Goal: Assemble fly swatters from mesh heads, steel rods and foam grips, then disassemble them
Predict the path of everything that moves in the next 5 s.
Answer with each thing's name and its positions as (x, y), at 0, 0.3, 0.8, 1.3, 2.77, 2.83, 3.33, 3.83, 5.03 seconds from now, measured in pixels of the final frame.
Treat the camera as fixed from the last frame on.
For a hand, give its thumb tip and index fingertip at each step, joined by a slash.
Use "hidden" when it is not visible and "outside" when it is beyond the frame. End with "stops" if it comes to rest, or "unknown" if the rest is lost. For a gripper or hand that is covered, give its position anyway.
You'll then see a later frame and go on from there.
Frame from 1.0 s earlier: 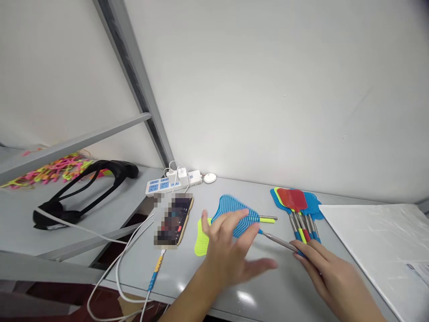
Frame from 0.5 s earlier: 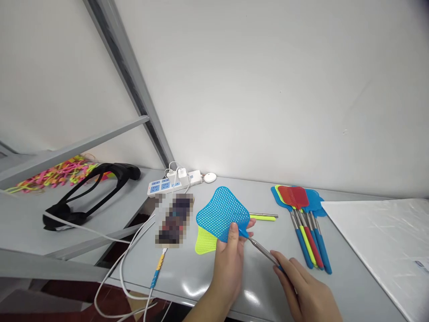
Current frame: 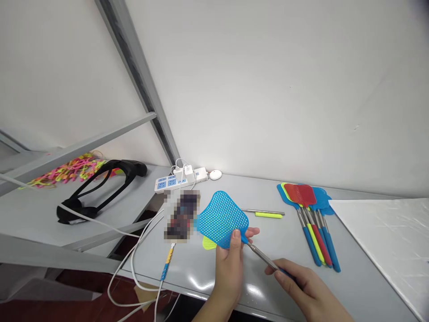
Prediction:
blue fly swatter: (239, 231) (239, 240) (236, 240) (204, 223) (141, 205) (145, 206) (184, 215) (227, 231) (218, 231)
left hand: (235, 230)/(248, 232) (242, 240)/(252, 242) (242, 244)/(248, 244) (220, 230)/(230, 231) (214, 223)/(225, 227) (216, 224)/(228, 228) (225, 225)/(239, 223) (213, 225)/(219, 220) (214, 233)/(227, 229)
right hand: (273, 270)/(262, 274) (265, 266)/(257, 260) (255, 258)/(256, 267) (272, 264)/(276, 273) (368, 286)/(375, 282) (365, 283)/(371, 276) (339, 280)/(337, 268) (324, 279)/(322, 266) (271, 258)/(265, 250)

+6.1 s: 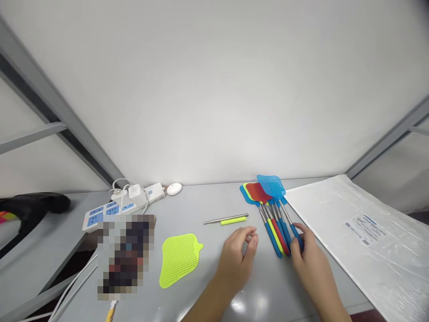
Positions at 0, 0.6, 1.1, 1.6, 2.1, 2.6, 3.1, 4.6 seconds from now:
neon green mesh swatter head: (180, 259) (180, 259) (180, 259) (180, 259) (180, 259) (174, 232) (180, 230) (185, 229)
left hand: (256, 237)/(260, 230) (251, 239)/(258, 239) (251, 240)/(256, 247) (245, 242)/(248, 232) (215, 269)/(219, 256) (205, 239)/(203, 230) (201, 236)/(182, 217) (204, 238)/(186, 218)
right hand: (293, 238)/(292, 225) (283, 228)/(280, 220) (287, 235)/(284, 226) (258, 221)/(256, 214) (230, 228)/(232, 227) (231, 229)/(234, 235) (226, 226)/(234, 234) (220, 222)/(230, 231)

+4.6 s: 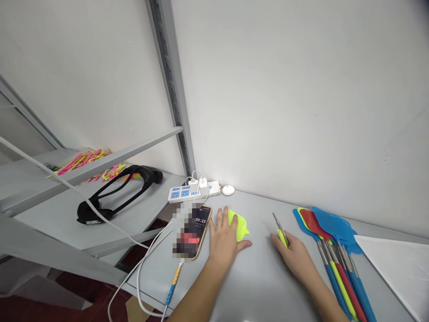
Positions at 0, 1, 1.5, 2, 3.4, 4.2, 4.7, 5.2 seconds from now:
telescopic steel rod: (280, 227) (286, 227) (312, 227) (342, 229) (306, 230) hidden hidden (291, 220)
neon green foam grip: (283, 239) (271, 219) (281, 233) (283, 236) (287, 238) hidden hidden hidden
left hand: (253, 242)/(238, 217) (273, 225)/(275, 224) (276, 238)/(273, 242) (275, 239)/(272, 247) (290, 242)/(286, 249) (287, 244)/(286, 249) (288, 243)/(291, 247) (287, 244)/(292, 249)
right hand: (273, 234)/(282, 247) (275, 221)/(266, 217) (310, 218)/(289, 216) (339, 221)/(313, 224) (307, 217)/(297, 217) (280, 213)/(285, 232) (274, 216)/(282, 235) (278, 216)/(285, 234)

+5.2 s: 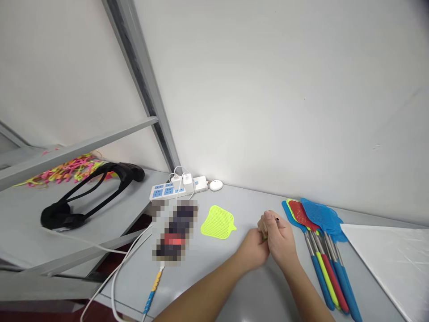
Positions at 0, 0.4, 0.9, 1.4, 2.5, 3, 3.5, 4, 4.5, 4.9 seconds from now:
neon green mesh swatter head: (218, 223) (218, 223) (218, 223) (228, 230) (245, 209) (235, 200) (233, 198) (237, 196) (219, 189) (224, 192)
telescopic steel rod: (276, 220) (277, 221) (271, 223) (265, 225) (264, 222) (255, 218) (251, 218) (254, 222) (242, 217) (244, 220)
neon green foam grip: hidden (263, 240) (284, 251) hidden hidden hidden hidden hidden hidden hidden
left hand: (274, 241)/(279, 246) (274, 245)/(277, 248) (248, 234)/(248, 214) (241, 227)/(228, 211) (238, 204)/(241, 203) (244, 206)/(249, 205) (243, 205)/(253, 208) (251, 211)/(254, 208) (232, 198)/(236, 200) (235, 202)/(242, 205)
right hand: (264, 214)/(271, 233) (269, 220)/(265, 228) (309, 232)/(292, 245) (258, 225)/(269, 238) (258, 223)/(262, 229) (254, 223)/(251, 226) (252, 225)/(245, 223) (253, 225)/(248, 219) (248, 229)/(246, 232) (249, 227)/(248, 240)

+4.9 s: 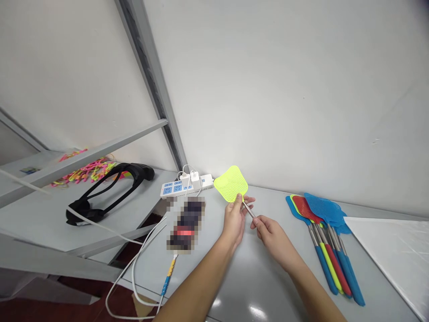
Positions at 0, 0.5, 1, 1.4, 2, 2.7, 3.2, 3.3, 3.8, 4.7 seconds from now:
neon green mesh swatter head: (231, 184) (233, 180) (227, 220) (204, 272) (176, 303) (133, 259) (119, 232) (117, 237) (124, 205) (107, 174)
telescopic steel rod: (249, 211) (253, 210) (263, 240) (267, 290) outside (288, 303) (272, 274) (275, 269) (263, 237) (234, 216)
left hand: (241, 195)/(247, 198) (245, 196)/(254, 201) (255, 234)/(263, 232) (237, 276)/(243, 267) outside/(239, 312) (174, 248)/(184, 249) (268, 279)/(276, 270) (259, 267)/(266, 261) (239, 229)/(245, 223) (243, 214)/(253, 221)
right hand: (254, 217)/(254, 230) (257, 214)/(254, 227) (263, 245)/(262, 252) (285, 301)/(296, 319) outside outside (322, 300)/(335, 309) (330, 296)/(344, 305) (354, 273)/(361, 279) (358, 274)/(363, 277)

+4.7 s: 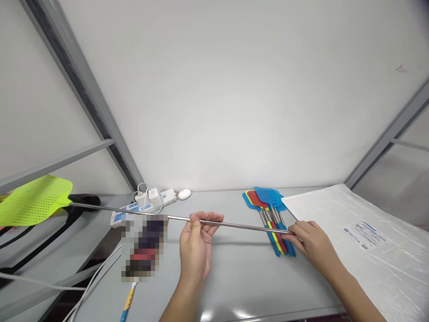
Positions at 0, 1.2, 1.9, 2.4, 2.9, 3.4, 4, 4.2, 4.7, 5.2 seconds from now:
neon green mesh swatter head: (35, 200) (48, 214) (101, 211) (118, 200) (135, 210) (171, 215) (181, 215) (195, 204) (267, 188) (256, 194)
telescopic steel rod: (191, 220) (182, 214) (202, 213) (218, 206) (235, 213) (227, 216) (217, 222) (224, 221) (277, 207) (271, 210)
neon green foam grip: hidden (286, 204) (287, 206) (298, 205) (317, 211) (270, 217) (245, 226) (250, 238) (284, 220) hidden
left hand: (194, 213)/(205, 217) (233, 201)/(230, 217) (224, 204)/(225, 224) (192, 198)/(198, 215) (137, 210)/(156, 212) (186, 213)/(201, 214) (194, 213)/(209, 218) (208, 203)/(218, 215) (266, 216)/(269, 218) (261, 230)/(269, 225)
right hand: (285, 235)/(290, 237) (285, 200)/(281, 206) (286, 200)/(277, 207) (293, 201)/(287, 206) (311, 208)/(310, 214) (266, 208)/(259, 216) (238, 220)/(230, 222) (243, 239)/(244, 235) (283, 222)/(282, 221) (265, 218)/(280, 212)

